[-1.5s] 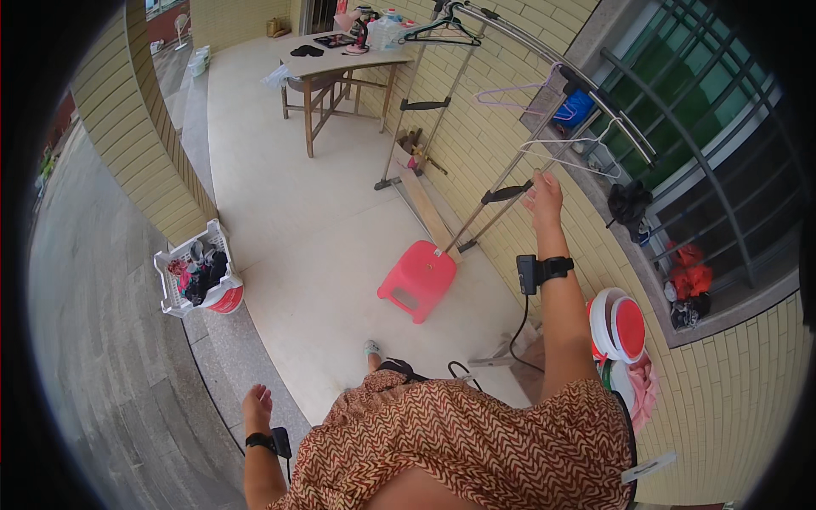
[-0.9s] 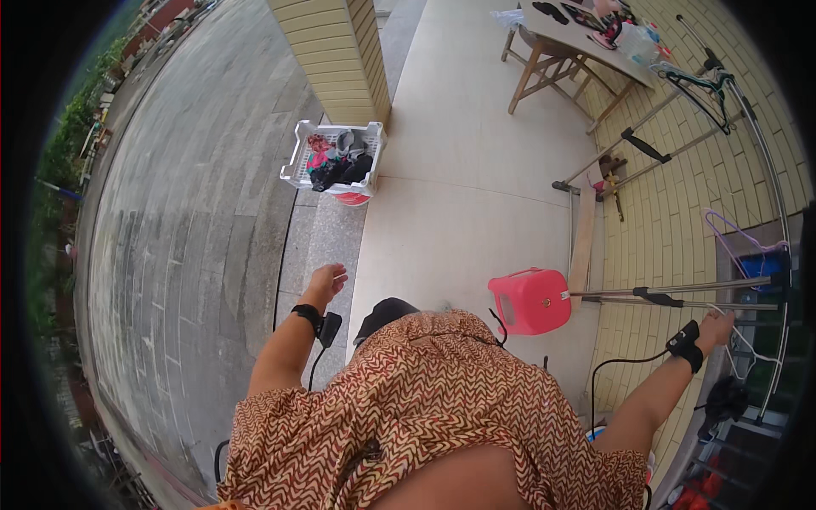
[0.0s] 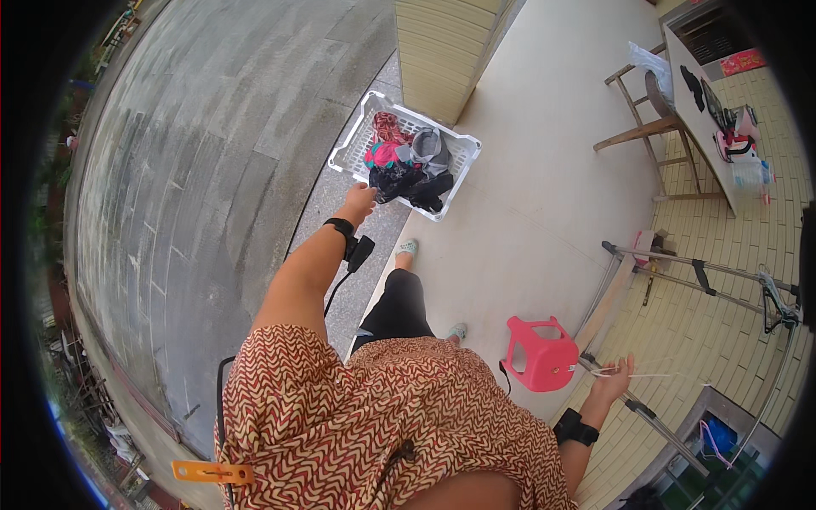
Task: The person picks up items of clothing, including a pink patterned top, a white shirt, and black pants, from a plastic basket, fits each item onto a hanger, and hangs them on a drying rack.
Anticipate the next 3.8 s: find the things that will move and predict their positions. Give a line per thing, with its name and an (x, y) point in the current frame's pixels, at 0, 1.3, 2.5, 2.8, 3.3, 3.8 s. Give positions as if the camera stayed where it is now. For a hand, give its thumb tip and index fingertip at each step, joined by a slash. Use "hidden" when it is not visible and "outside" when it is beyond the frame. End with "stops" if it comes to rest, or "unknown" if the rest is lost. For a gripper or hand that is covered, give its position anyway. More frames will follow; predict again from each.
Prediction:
white wire hanger: (634, 375) (565, 141) (542, 42) (494, 109) (164, 329) (132, 450)
black patterned pants: (408, 185) (410, 190) (325, 38) (246, 169) (186, 381) (204, 466)
left hand: (377, 190)/(372, 187) (382, 194)/(370, 195) (285, 39)/(284, 5) (164, 143)/(165, 98) (110, 343)/(98, 317) (133, 428)/(135, 409)
right hand: (626, 363)/(633, 355) (567, 243)/(562, 226) (576, 177)/(555, 143) (600, 194)/(563, 162) (427, 257)/(360, 249) (203, 303)/(214, 352)

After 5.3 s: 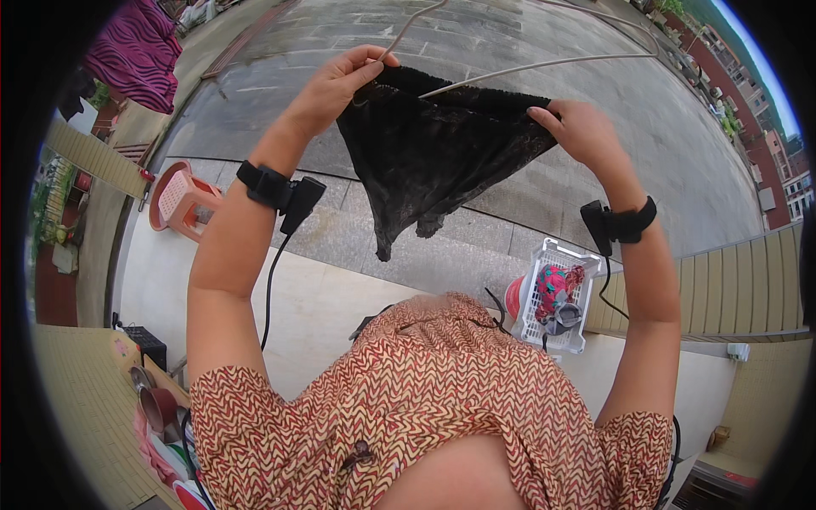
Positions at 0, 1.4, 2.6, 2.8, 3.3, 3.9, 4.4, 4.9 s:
white wire hanger: (491, 25) (475, 110) (543, 157) (538, 156) (542, 183) (584, 183) (588, 190) (577, 168)
black patterned pants: (427, 147) (494, 200) (494, 210) (499, 212) (516, 232) (514, 221) (536, 235) (547, 230)
left hand: (383, 65)/(396, 66) (408, 140)/(394, 139) (457, 122)/(449, 95) (438, 144)/(426, 114) (464, 154)/(474, 143) (433, 137)/(441, 132) (444, 134)/(452, 123) (571, 164)/(568, 152)
right hand: (534, 116)/(557, 117) (623, 155)/(618, 160) (539, 151)/(529, 148) (540, 152)/(534, 148) (544, 181)/(536, 179) (592, 182)/(582, 180) (597, 193)/(588, 189) (607, 191)/(605, 162)

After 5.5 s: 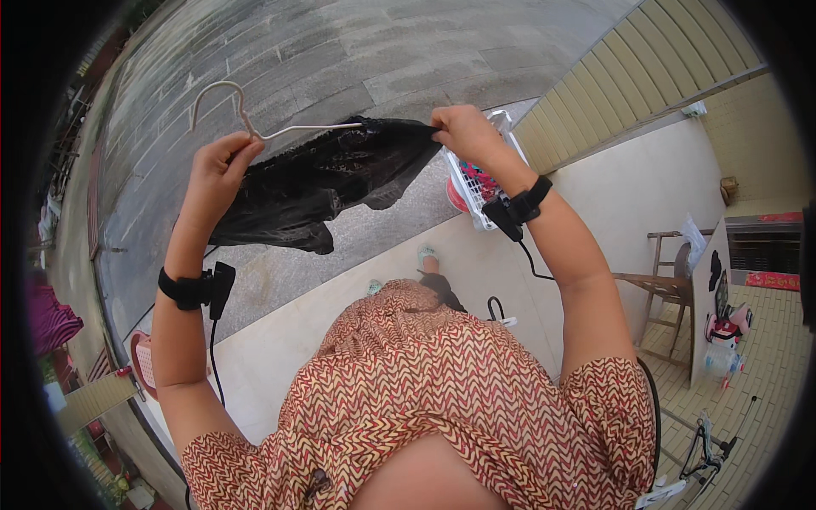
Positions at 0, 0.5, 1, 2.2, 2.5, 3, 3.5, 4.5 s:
white wire hanger: (261, 143) (167, 209) (127, 271) (307, 163) (341, 149) (316, 191) (326, 159) (175, 212)
black patterned pants: (325, 178) (276, 195) (243, 229) (322, 210) (339, 209) (333, 231) (333, 213) (296, 226)
gray bra: (501, 188) (501, 188) (504, 208) (420, 47) (274, 130) (234, 182) (229, 186) (268, 194)
left hand: (261, 149)/(256, 153) (157, 219)/(162, 220) (115, 286)/(122, 283) (306, 163)/(302, 162) (343, 153)/(336, 153) (321, 191)/(317, 191) (335, 159)/(331, 159) (165, 197)/(162, 214)
right hand: (437, 136)/(440, 126) (496, 218)/(502, 215) (483, 236)/(486, 229) (468, 0)/outside (312, 77)/(271, 65) (247, 116)/(211, 103) (232, 158)/(200, 156) (345, 167)/(335, 161)

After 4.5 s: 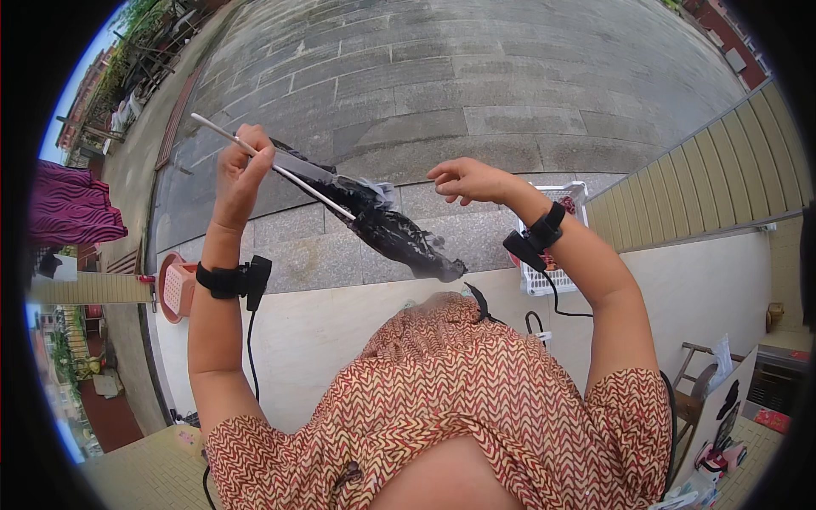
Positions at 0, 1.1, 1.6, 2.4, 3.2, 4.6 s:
white wire hanger: (278, 168) (117, 235) (184, 202) (307, 75) outside hidden
black patterned pants: (383, 227) (261, 330) (293, 237) (369, 162) (310, 43) outside
gray bra: (370, 191) (274, 237) (366, 177) (297, 99) (344, 200) (344, 200)
left hand: (273, 152)/(265, 164) (103, 200)/(116, 201) (164, 183)/(176, 189) (291, 51)/(302, 71) (269, 79)/(210, 82) (292, 94)/(276, 104)
right hand: (440, 190)/(431, 180) (323, 261)/(317, 241) (407, 156)/(398, 154) (441, 87)/(429, 77) unknown

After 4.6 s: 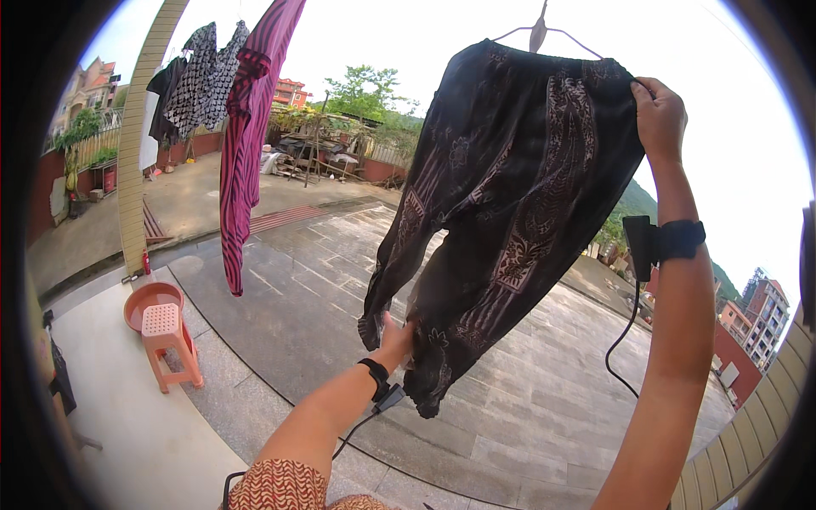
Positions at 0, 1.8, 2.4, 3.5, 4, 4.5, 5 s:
black patterned pants: (510, 198) (431, 397) (372, 422) stops
left hand: (414, 320)/(388, 315) (396, 346)/(398, 344) (328, 443)/(325, 435) outside outside outside outside
right hand: (634, 78)/(634, 78) (537, 421)/(582, 303) (461, 473)/(487, 422) outside outside outside outside

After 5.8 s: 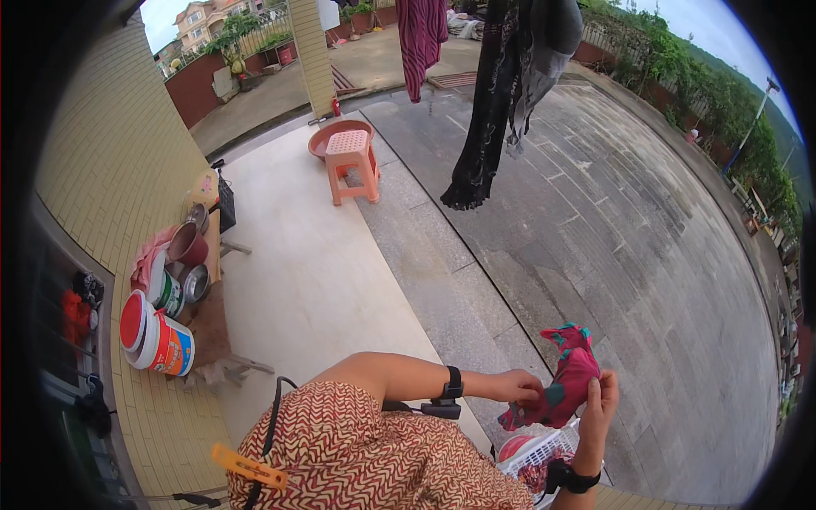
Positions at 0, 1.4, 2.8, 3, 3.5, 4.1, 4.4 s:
pink top with teal dots: (567, 380) (463, 315) (596, 327) (616, 335) (531, 354) (497, 335) (502, 321)
left hand: (534, 402)/(536, 398) (472, 237)/(476, 245) (481, 374)/(495, 344) (484, 353)/(491, 342) (538, 318)/(542, 322) (523, 282)/(528, 283) (490, 266)/(493, 267)
right hand: (593, 380)/(593, 380) (478, 332)/(486, 305) (746, 232)/(743, 217) (800, 242)/(792, 229) (617, 329)/(617, 322) (520, 343)/(551, 308) (561, 309)/(553, 307)

